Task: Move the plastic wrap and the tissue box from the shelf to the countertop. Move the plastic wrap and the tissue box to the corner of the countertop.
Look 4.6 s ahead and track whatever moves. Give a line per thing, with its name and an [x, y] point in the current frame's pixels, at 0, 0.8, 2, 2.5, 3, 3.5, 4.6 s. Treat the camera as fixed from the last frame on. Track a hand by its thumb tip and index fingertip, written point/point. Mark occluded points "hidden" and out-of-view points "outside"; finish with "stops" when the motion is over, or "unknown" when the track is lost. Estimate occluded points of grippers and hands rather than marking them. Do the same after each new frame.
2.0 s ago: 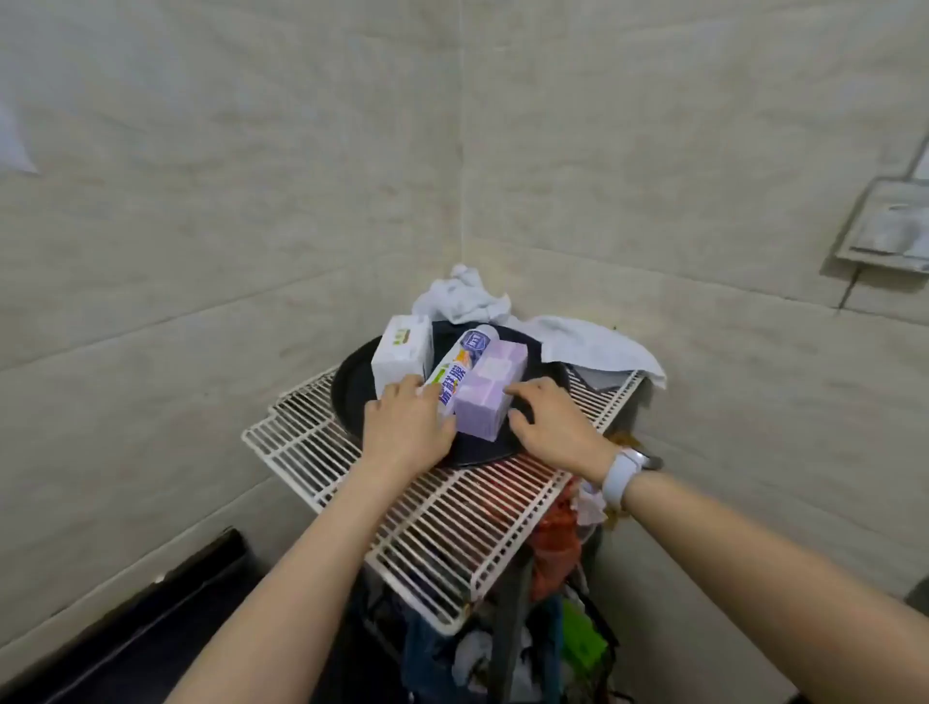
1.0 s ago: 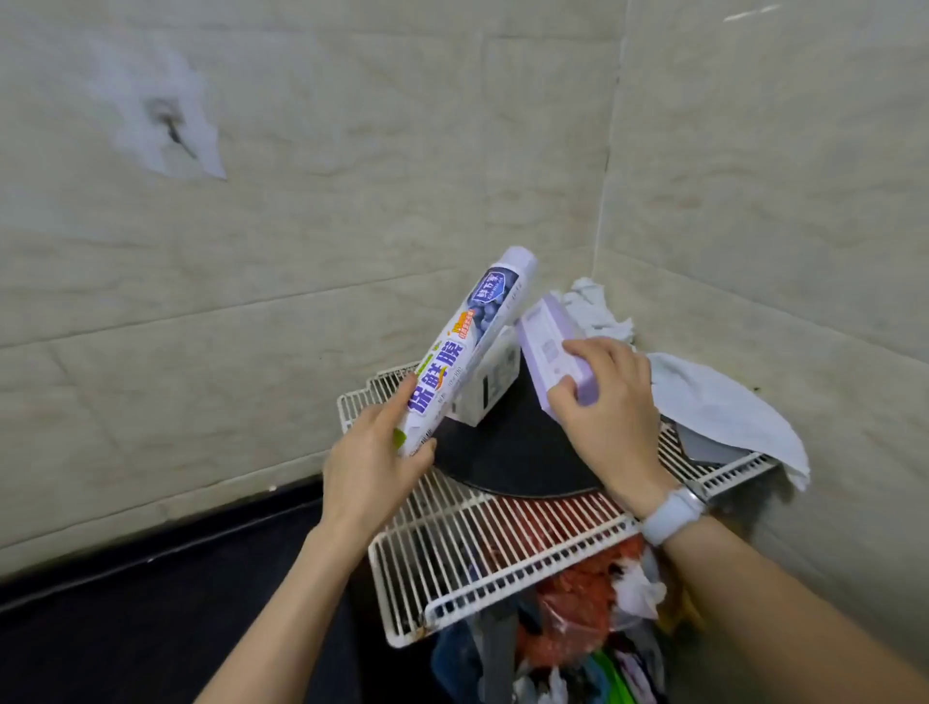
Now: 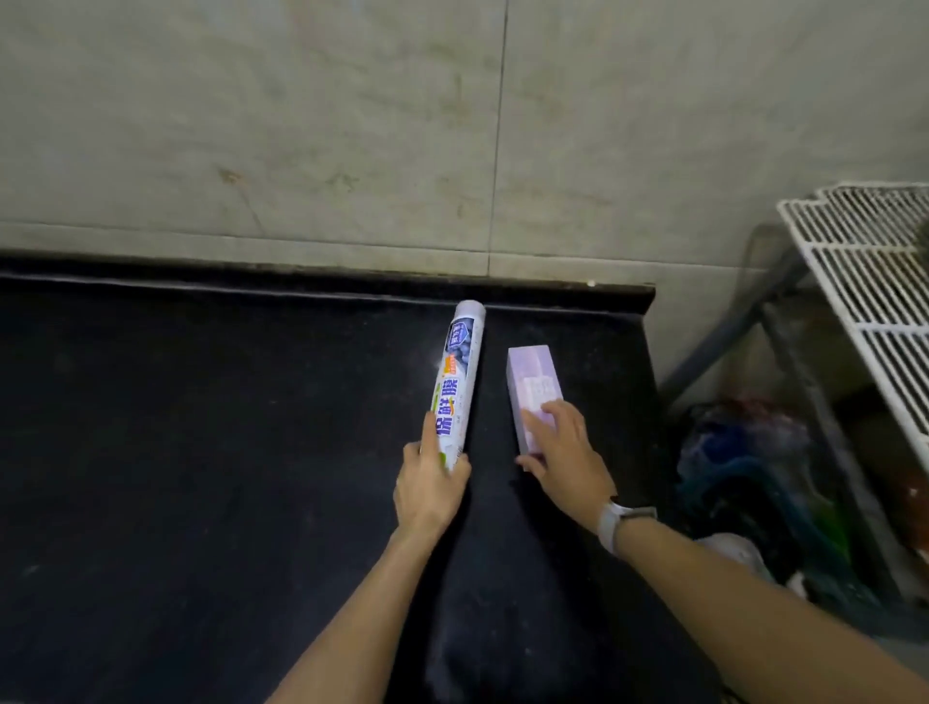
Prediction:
thick plastic wrap roll: [454, 389] [494, 361] [494, 361] [485, 382] [484, 383] [367, 442] outside
printed plastic wrap sleeve: [453, 396] [486, 367] [486, 367] [481, 392] [479, 391] [367, 454] outside
purple cardboard box: [534, 396] [533, 360] [533, 360] [533, 360] [524, 370] [441, 415] outside
full white tissue pack: outside outside outside [623, 372] [601, 389] [601, 389] hidden
left hand: [461, 453]/[426, 406] [667, 295]/[654, 263] [778, 241]/[766, 202] [492, 398]/[479, 369] [508, 430]/[442, 370] [389, 498]/[367, 477] outside
right hand: [524, 451]/[528, 406] [829, 245]/[803, 237] outside [654, 362]/[647, 368] [534, 378]/[538, 351] [453, 439]/[457, 396] outside

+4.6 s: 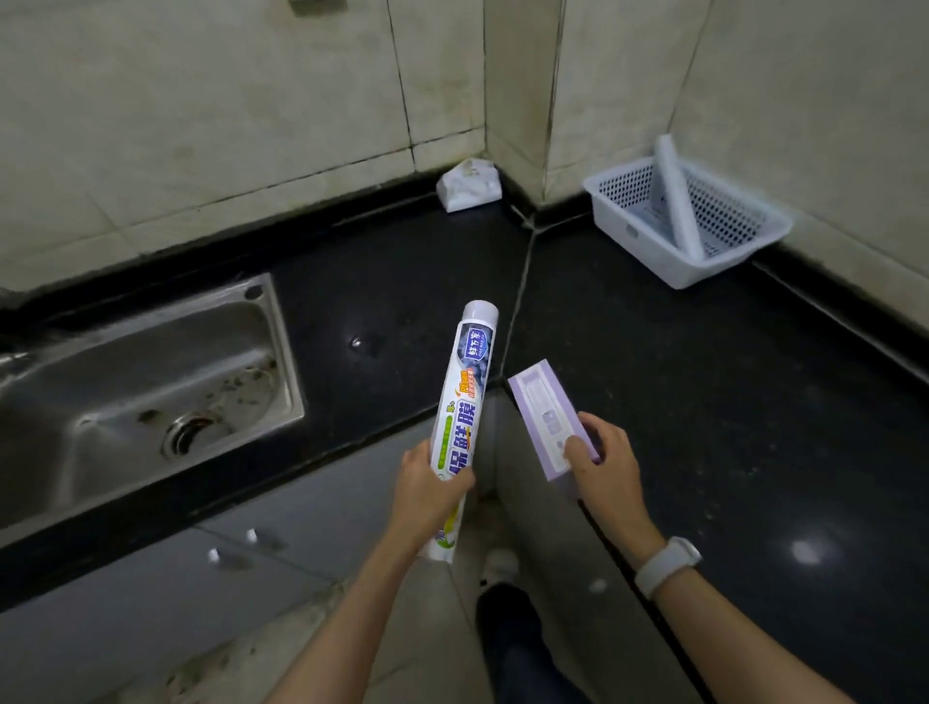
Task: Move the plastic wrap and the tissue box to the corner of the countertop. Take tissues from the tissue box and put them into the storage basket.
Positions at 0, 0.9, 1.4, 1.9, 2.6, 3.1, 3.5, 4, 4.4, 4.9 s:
thick plastic wrap roll: [462, 421] [497, 297] [461, 288] stops
printed plastic wrap sleeve: [459, 433] [491, 304] [454, 295] stops
purple cardboard box: [552, 421] [563, 245] [572, 227] [599, 257] [611, 244] [614, 224] [616, 225] [617, 227] [616, 231] [556, 257]
bundle of blue-striped clear bags: hidden hidden hidden hidden hidden hidden [624, 247] [623, 254] [622, 263] [692, 202]
left hand: [470, 472]/[450, 449] [491, 270]/[468, 238] [575, 255]/[591, 219] [594, 283]/[621, 256] [605, 282]/[623, 244] [604, 267]/[621, 236] [607, 273]/[626, 214] [618, 270]/[636, 239] [617, 274]/[636, 247] [591, 263]/[585, 248]
right hand: [570, 437]/[575, 411] [592, 253]/[586, 247] [613, 220]/[618, 211] [610, 269]/[635, 249] [653, 278]/[655, 246] [623, 250]/[627, 244] [620, 268]/[634, 216] [623, 256]/[621, 239] [623, 255]/[620, 254] [726, 203]/[719, 198]

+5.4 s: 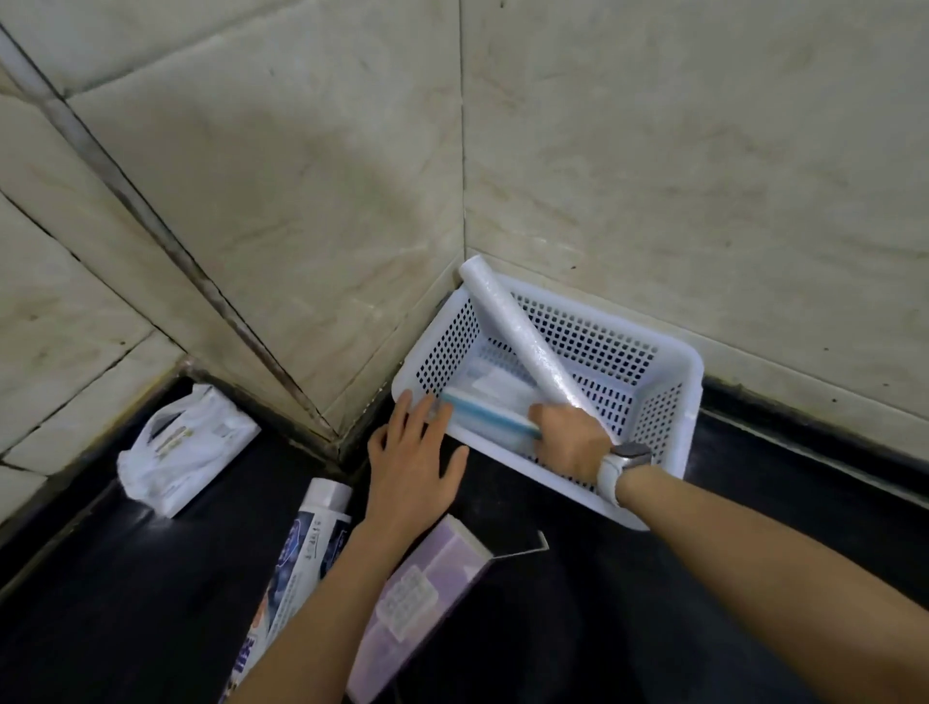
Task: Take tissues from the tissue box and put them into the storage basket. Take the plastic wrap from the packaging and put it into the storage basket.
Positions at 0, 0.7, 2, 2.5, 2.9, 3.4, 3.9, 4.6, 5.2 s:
thick plastic wrap roll: [285, 602] [285, 602] [411, 563] [498, 505] [594, 428] [615, 387] [554, 349] [515, 332] [522, 340]
printed plastic wrap sleeve: [279, 613] [279, 613] [386, 582] [440, 520] [530, 595] [560, 691] stops
left hand: [459, 446]/[445, 400] [454, 448]/[443, 395] [470, 623]/[438, 532] [510, 576]/[515, 514] [570, 654]/[585, 650] [582, 579]/[572, 514] [515, 421]/[494, 374] [527, 425]/[483, 358] [515, 423]/[508, 372]
right hand: [537, 432]/[538, 431] [532, 437]/[503, 400] [528, 503]/[541, 518] [687, 488]/[673, 520] [787, 487]/[744, 497] [782, 474]/[735, 460] [633, 419]/[612, 393] [559, 426]/[578, 388] [580, 418]/[568, 343]

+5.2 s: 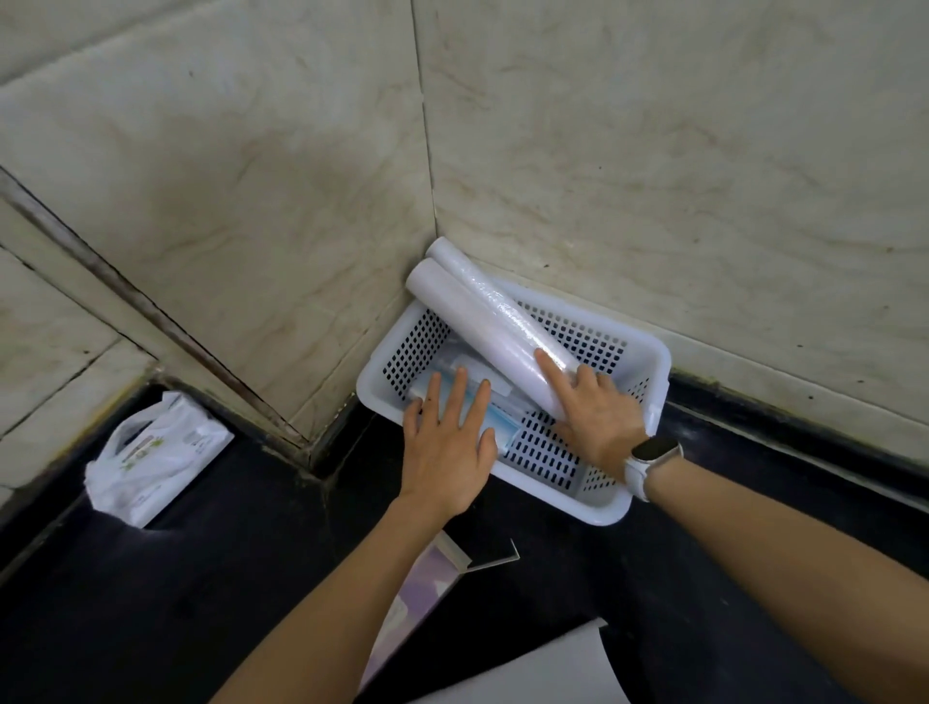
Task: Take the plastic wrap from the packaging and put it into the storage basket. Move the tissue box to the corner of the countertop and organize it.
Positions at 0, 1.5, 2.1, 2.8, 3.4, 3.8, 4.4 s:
thick plastic wrap roll: [496, 341] hidden hidden hidden [513, 356] stops
left hand: [486, 427]/[480, 375] outside unknown

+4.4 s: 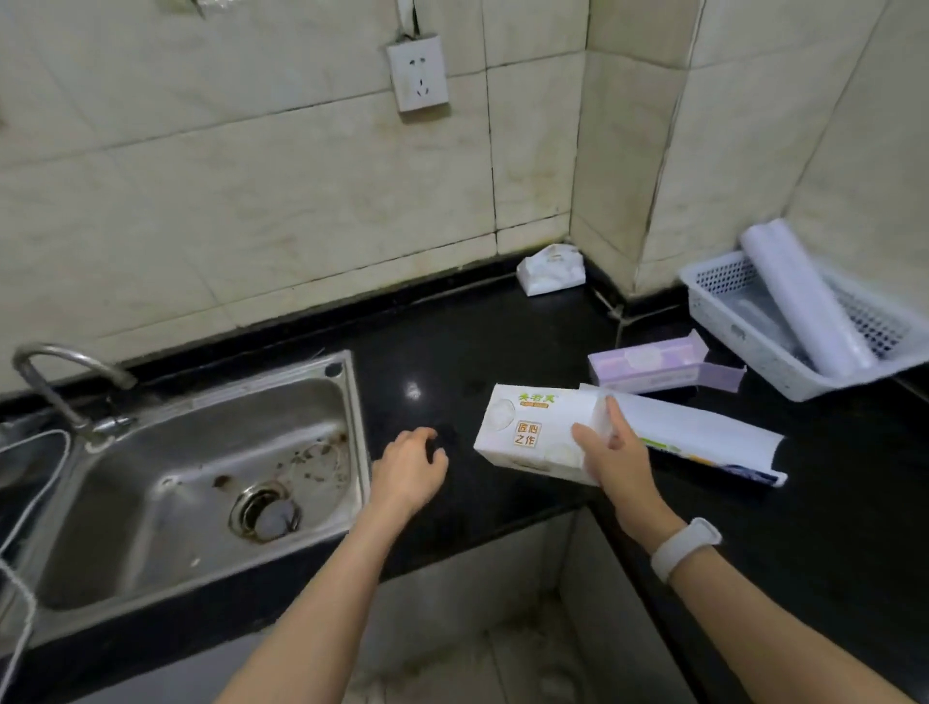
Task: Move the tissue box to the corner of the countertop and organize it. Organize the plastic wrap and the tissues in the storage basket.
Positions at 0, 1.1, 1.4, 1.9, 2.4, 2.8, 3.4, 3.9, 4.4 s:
thick plastic wrap roll: [801, 302] [801, 302] [801, 302] [801, 302] [801, 302] [801, 302] [784, 288] [794, 271] [796, 271]
full white tissue pack: [541, 433] [492, 292] [493, 286] [486, 291] stops
thin shiny plastic wrap roll: [824, 293] [824, 293] [824, 293] [824, 293] [824, 293] [806, 270] [781, 268] [817, 257] [818, 258]
bundle of clear bags with white label: hidden hidden hidden hidden [763, 302] [763, 302] [763, 302] [763, 302] [771, 331]
left hand: [439, 447]/[431, 429] [470, 296]/[463, 297] [473, 290]/[463, 293] [599, 319]/[603, 312] [770, 312]/[773, 309] [746, 313]/[741, 324] [747, 320]/[734, 281] [746, 312]/[744, 297] [759, 337]/[776, 310]
right hand: [573, 424]/[607, 393] [504, 279]/[508, 267] [499, 286]/[496, 263] [662, 324]/[653, 314] [871, 344]/[861, 330] [828, 303]/[828, 313] [788, 301]/[794, 300] [826, 298]/[850, 292] [825, 297]/[850, 287]

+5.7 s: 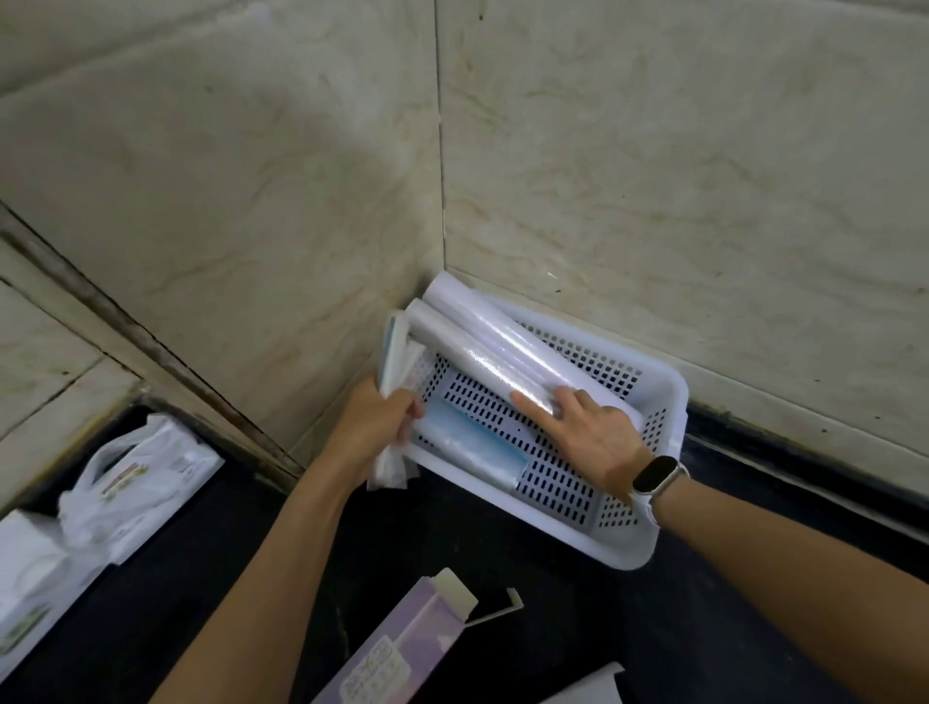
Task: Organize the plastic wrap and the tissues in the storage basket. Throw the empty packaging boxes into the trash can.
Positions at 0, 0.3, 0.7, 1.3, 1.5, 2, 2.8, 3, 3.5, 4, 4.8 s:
printed plastic wrap sleeve: [592, 689] [592, 689] [592, 689] [592, 689] [592, 689] [592, 689] [592, 689] [592, 689] [592, 689] [592, 689] outside
purple cardboard box: [390, 656] [390, 656] [390, 656] [390, 656] [390, 656] [390, 656] [390, 656] [390, 656] [390, 656] [390, 656] outside
full white tissue pack: [38, 586] [38, 586] [38, 586] [38, 586] [38, 586] [38, 586] [7, 596] outside outside outside hidden
crumpled opened tissue pack: [139, 485] [139, 485] [139, 485] [139, 485] [139, 485] [139, 485] [36, 485] outside outside outside hidden
bundle of clear bags with white label: [395, 399] [453, 401] [477, 426] [459, 438] [461, 438] [477, 434] stops
left hand: [412, 390]/[416, 401] [437, 412]/[434, 400] [458, 428]/[469, 347] [426, 438]/[430, 408] [425, 436]/[431, 409] [165, 618]/[154, 575] outside outside outside outside/[92, 671] outside
right hand: [560, 432]/[511, 385] [529, 379]/[525, 345] [494, 424]/[483, 420] [488, 463]/[461, 427] [502, 459]/[464, 430] [284, 590]/[253, 567] [39, 479]/[49, 466] outside outside [232, 659]/[223, 610] outside

